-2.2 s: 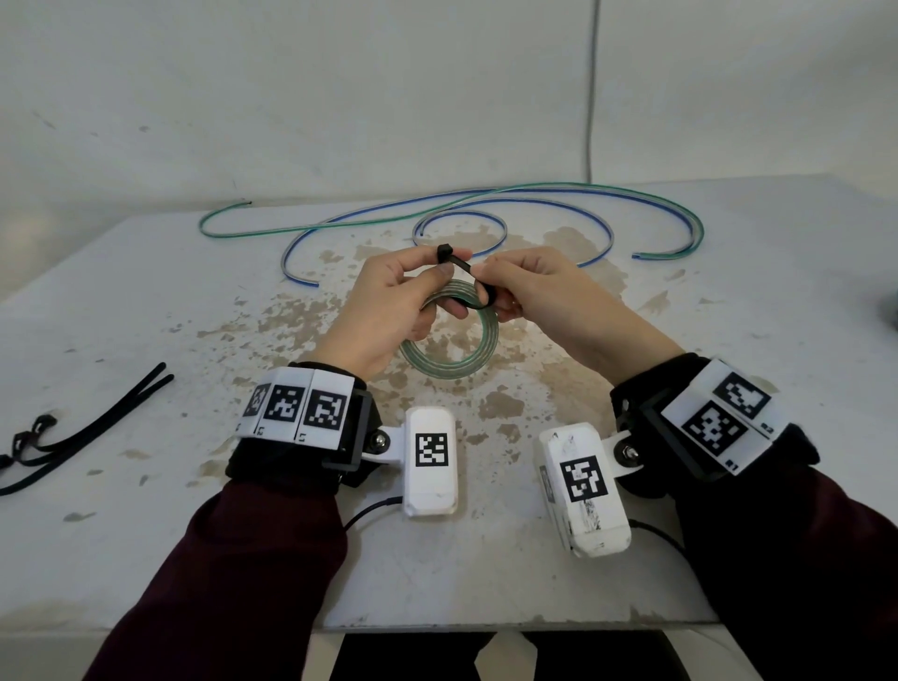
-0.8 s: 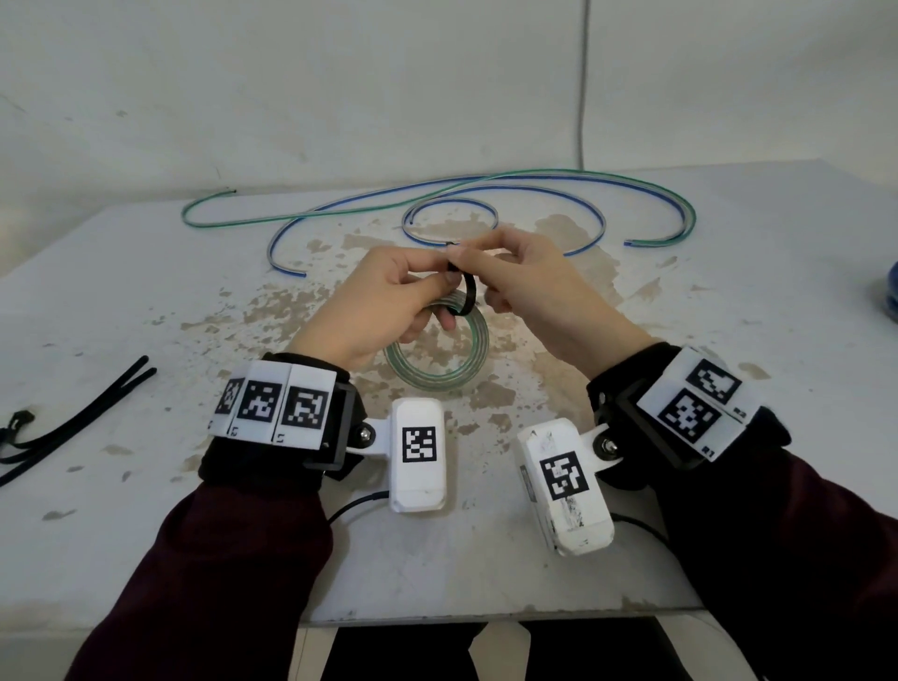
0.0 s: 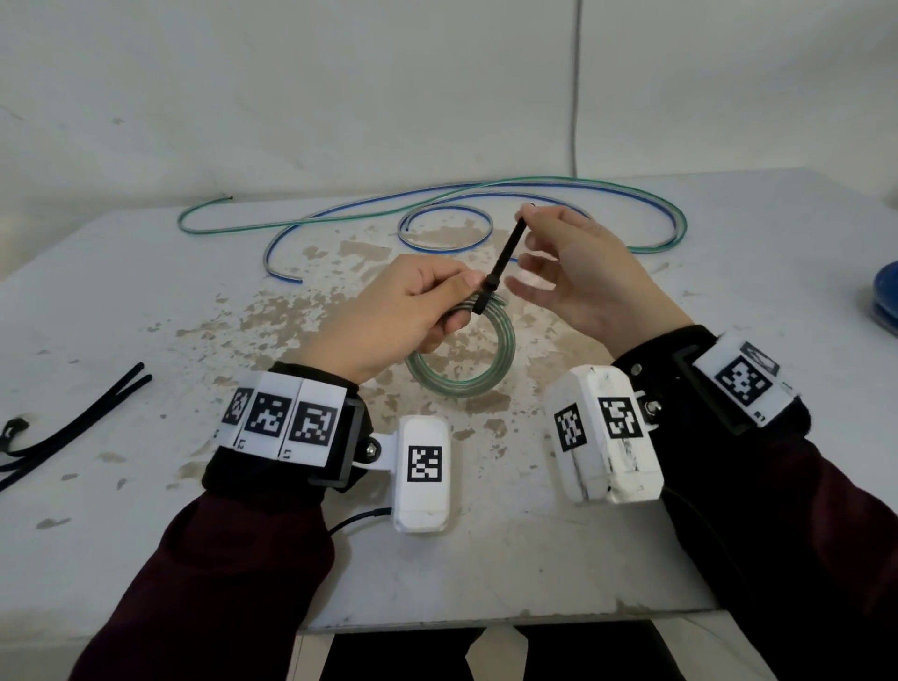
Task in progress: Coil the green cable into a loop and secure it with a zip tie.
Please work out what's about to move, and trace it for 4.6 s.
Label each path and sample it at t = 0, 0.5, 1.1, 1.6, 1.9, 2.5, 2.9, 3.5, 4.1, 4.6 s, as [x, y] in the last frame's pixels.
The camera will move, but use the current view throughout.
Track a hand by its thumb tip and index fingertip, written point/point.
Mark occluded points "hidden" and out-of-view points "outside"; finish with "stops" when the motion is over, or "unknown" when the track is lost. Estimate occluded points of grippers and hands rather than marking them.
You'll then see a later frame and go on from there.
coiled green cable: [462, 348] [451, 325] [460, 337] [457, 342] [464, 334] [493, 320] [466, 333] [457, 340] [475, 333] [657, 293]
black zip tie: [500, 265] [458, 252] [493, 235] [481, 238] [494, 226] [515, 216] [492, 228] [493, 240] [507, 232] [704, 235]
left hand: [470, 274]/[478, 309] [441, 255]/[464, 277] [462, 267]/[474, 283] [479, 265]/[464, 289] [484, 261]/[465, 287] [485, 266]/[498, 276] [460, 276]/[483, 273] [481, 279]/[480, 292] [483, 274]/[494, 282] [660, 234]/[689, 234]
right hand: [517, 209]/[525, 222] [464, 286]/[462, 248] [477, 240]/[489, 254] [472, 241]/[474, 255] [479, 235]/[493, 253] [501, 222]/[505, 237] [481, 243]/[473, 240] [475, 250]/[489, 262] [489, 239]/[496, 252] [728, 248]/[709, 230]

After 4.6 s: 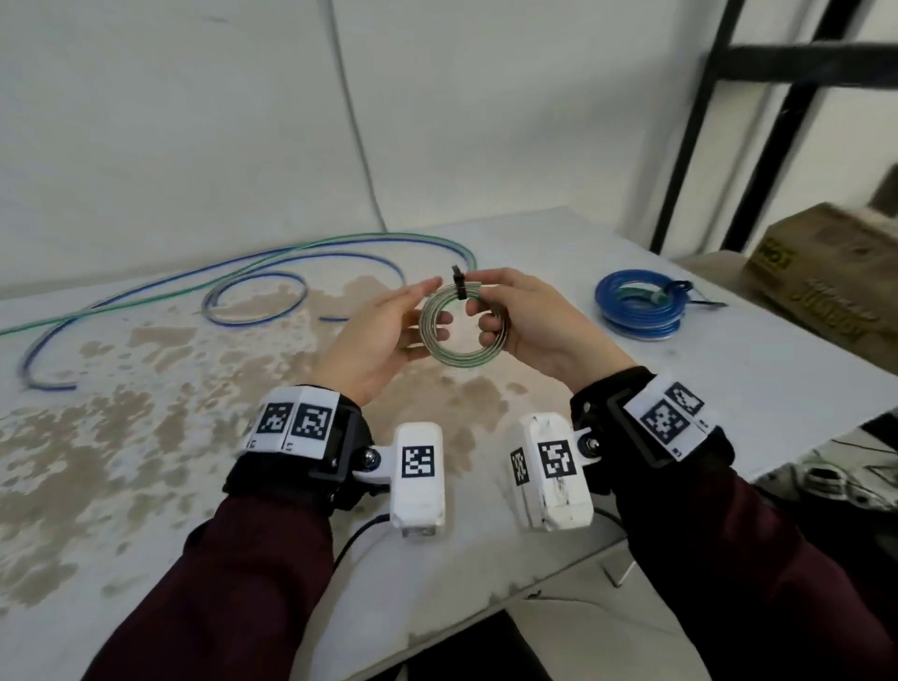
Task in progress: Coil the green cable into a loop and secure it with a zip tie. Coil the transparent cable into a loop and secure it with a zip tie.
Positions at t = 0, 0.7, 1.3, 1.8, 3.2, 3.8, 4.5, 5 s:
coiled green cable: [463, 326] [632, 282] [648, 281] stops
black zip tie: [459, 282] [651, 255] hidden hidden hidden hidden hidden hidden
transparent cable with blue stripe: [288, 285] [288, 285] [288, 285] [288, 285] [274, 298] [302, 283] [290, 323] [285, 335]
left hand: [425, 286]/[449, 283] [416, 317]/[432, 314] [410, 318]/[425, 315] [191, 346]/[210, 339] [199, 294]/[204, 337] [227, 300]/[240, 323] [259, 308]/[271, 310] [262, 318]/[267, 325]
right hand: [477, 291]/[462, 278] [658, 266]/[649, 250] [568, 248]/[564, 239] [234, 335]/[239, 313] [228, 264]/[244, 299] [293, 263]/[283, 285] [293, 304]/[255, 330] [269, 324]/[260, 354]

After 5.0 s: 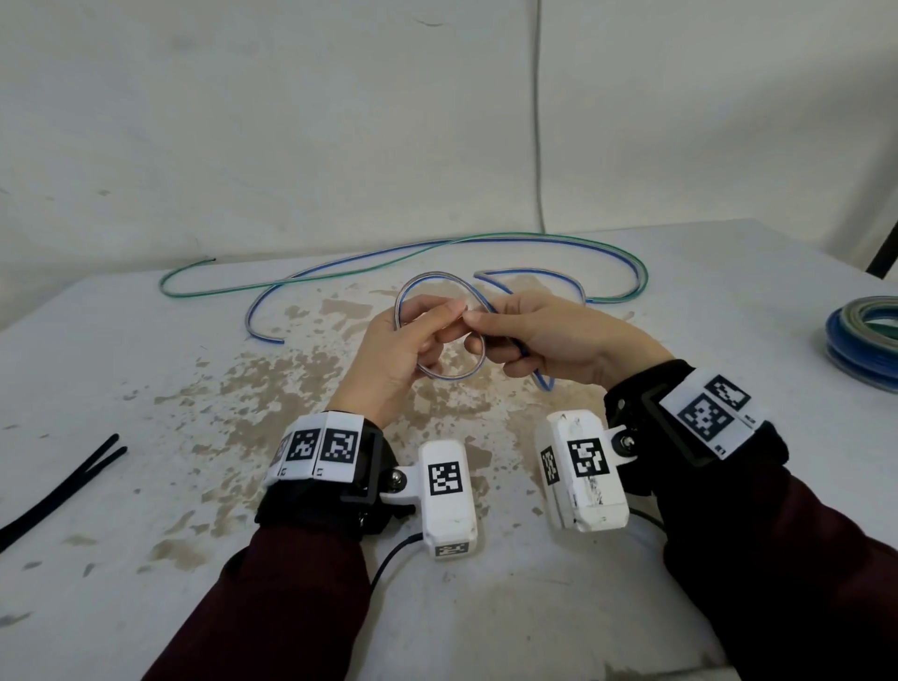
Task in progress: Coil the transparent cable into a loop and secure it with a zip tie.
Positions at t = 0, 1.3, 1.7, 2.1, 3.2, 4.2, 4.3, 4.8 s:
transparent cable with blue stripe: [448, 323] [444, 321] [452, 305] [474, 341] [477, 342] [463, 330] [455, 321] [477, 341]
left hand: [457, 304]/[461, 312] [436, 289]/[435, 301] [432, 282]/[430, 293] [455, 308]/[469, 306] [458, 302]/[475, 327] [443, 282]/[439, 323] [426, 273]/[423, 316] [460, 294]/[458, 335]
right hand: [466, 310]/[447, 338] [472, 286]/[455, 322] [468, 279]/[470, 312] [462, 295]/[484, 327] [469, 296]/[482, 330] [471, 291]/[464, 331] [472, 286]/[455, 330] [466, 290]/[482, 332]

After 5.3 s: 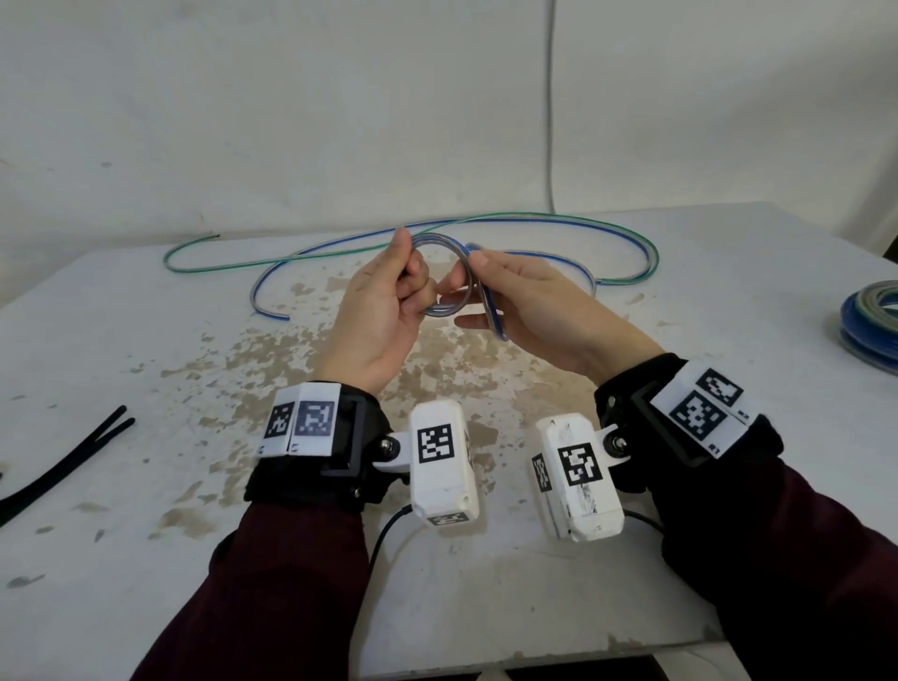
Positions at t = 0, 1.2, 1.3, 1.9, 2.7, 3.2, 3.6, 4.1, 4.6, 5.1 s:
transparent cable with blue stripe: [439, 277] [442, 270] [454, 274] [454, 284] [455, 287] [455, 287] [467, 295] [496, 314] [469, 311] [455, 296]
left hand: [399, 233]/[413, 273] [403, 239]/[408, 274] [414, 251]/[418, 279] [417, 256]/[419, 282] [429, 245]/[448, 277] [438, 242]/[450, 283] [447, 241]/[447, 285] [474, 267]/[485, 313] [463, 267]/[460, 308] [440, 243]/[452, 285]
right hand: [468, 257]/[449, 286] [476, 256]/[468, 278] [486, 250]/[478, 271] [476, 242]/[483, 281] [477, 249]/[448, 291] [478, 247]/[473, 289] [483, 257]/[459, 314] [491, 258]/[503, 296] [505, 260]/[501, 301] [486, 269]/[473, 308]

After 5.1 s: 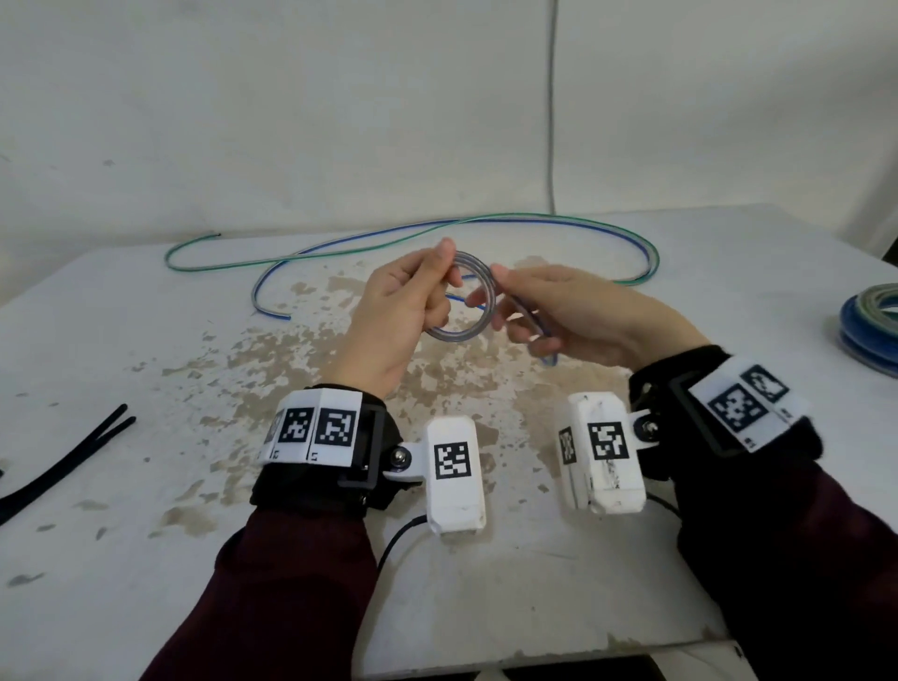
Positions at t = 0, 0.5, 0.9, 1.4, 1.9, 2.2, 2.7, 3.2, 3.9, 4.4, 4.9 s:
transparent cable with blue stripe: [457, 296] [495, 306] [467, 295] [470, 298] [469, 305] [455, 290] [435, 262] [442, 255] [456, 273] [449, 277] [483, 269]
left hand: [442, 243]/[455, 285] [464, 255]/[468, 304] [436, 243]/[452, 296] [447, 246]/[451, 299] [441, 252]/[446, 296] [423, 235]/[434, 280] [384, 211]/[407, 255] [388, 208]/[411, 254] [424, 218]/[432, 269] [409, 223]/[426, 271] [442, 238]/[467, 270]
right hand: [488, 270]/[475, 308] [487, 244]/[515, 289] [488, 248]/[470, 289] [485, 249]/[482, 294] [488, 250]/[483, 295] [483, 246]/[442, 286] [482, 309]/[473, 325] [539, 231]/[551, 229] [495, 264]/[495, 259] [489, 256]/[465, 303] [516, 227]/[513, 269]

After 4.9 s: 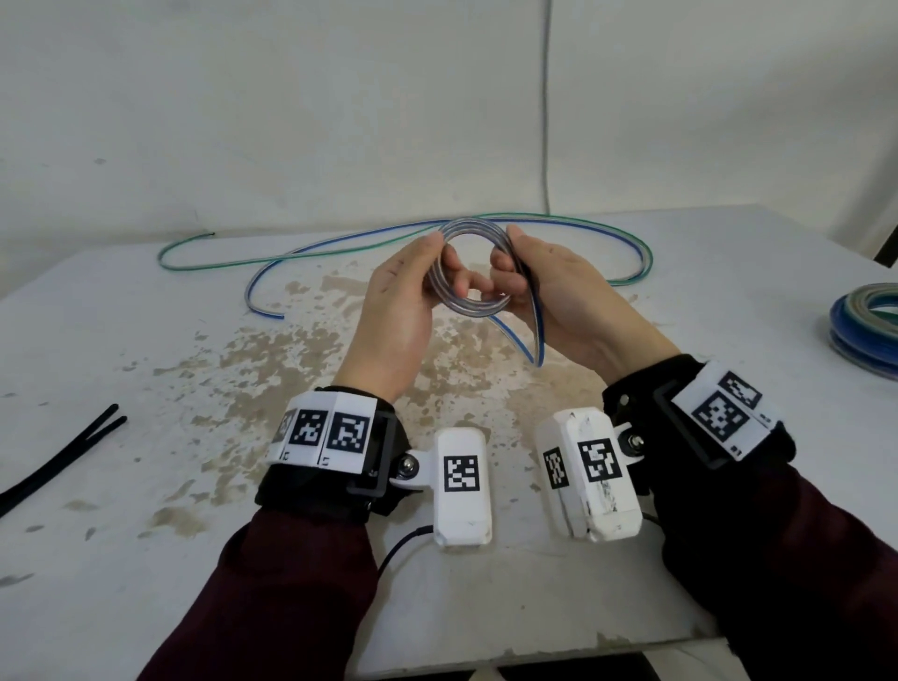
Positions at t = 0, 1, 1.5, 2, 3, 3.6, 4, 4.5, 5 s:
transparent cable with blue stripe: [474, 268] [462, 250] [472, 254] [476, 264] [460, 293] [466, 293] [483, 296] [450, 292] [456, 289]
left hand: [434, 238]/[458, 270] [479, 294]/[479, 265] [437, 226]/[479, 270] [437, 246]/[468, 250] [446, 260]/[438, 275] [451, 263]/[448, 281] [460, 269]/[457, 292] [423, 245]/[438, 276] [422, 241]/[443, 275]
right hand: [507, 226]/[503, 268] [509, 222]/[488, 257] [513, 225]/[499, 257] [514, 230]/[503, 257] [491, 238]/[473, 280] [486, 241]/[481, 284] [492, 237]/[502, 281] [479, 251]/[453, 286] [486, 245]/[457, 286]

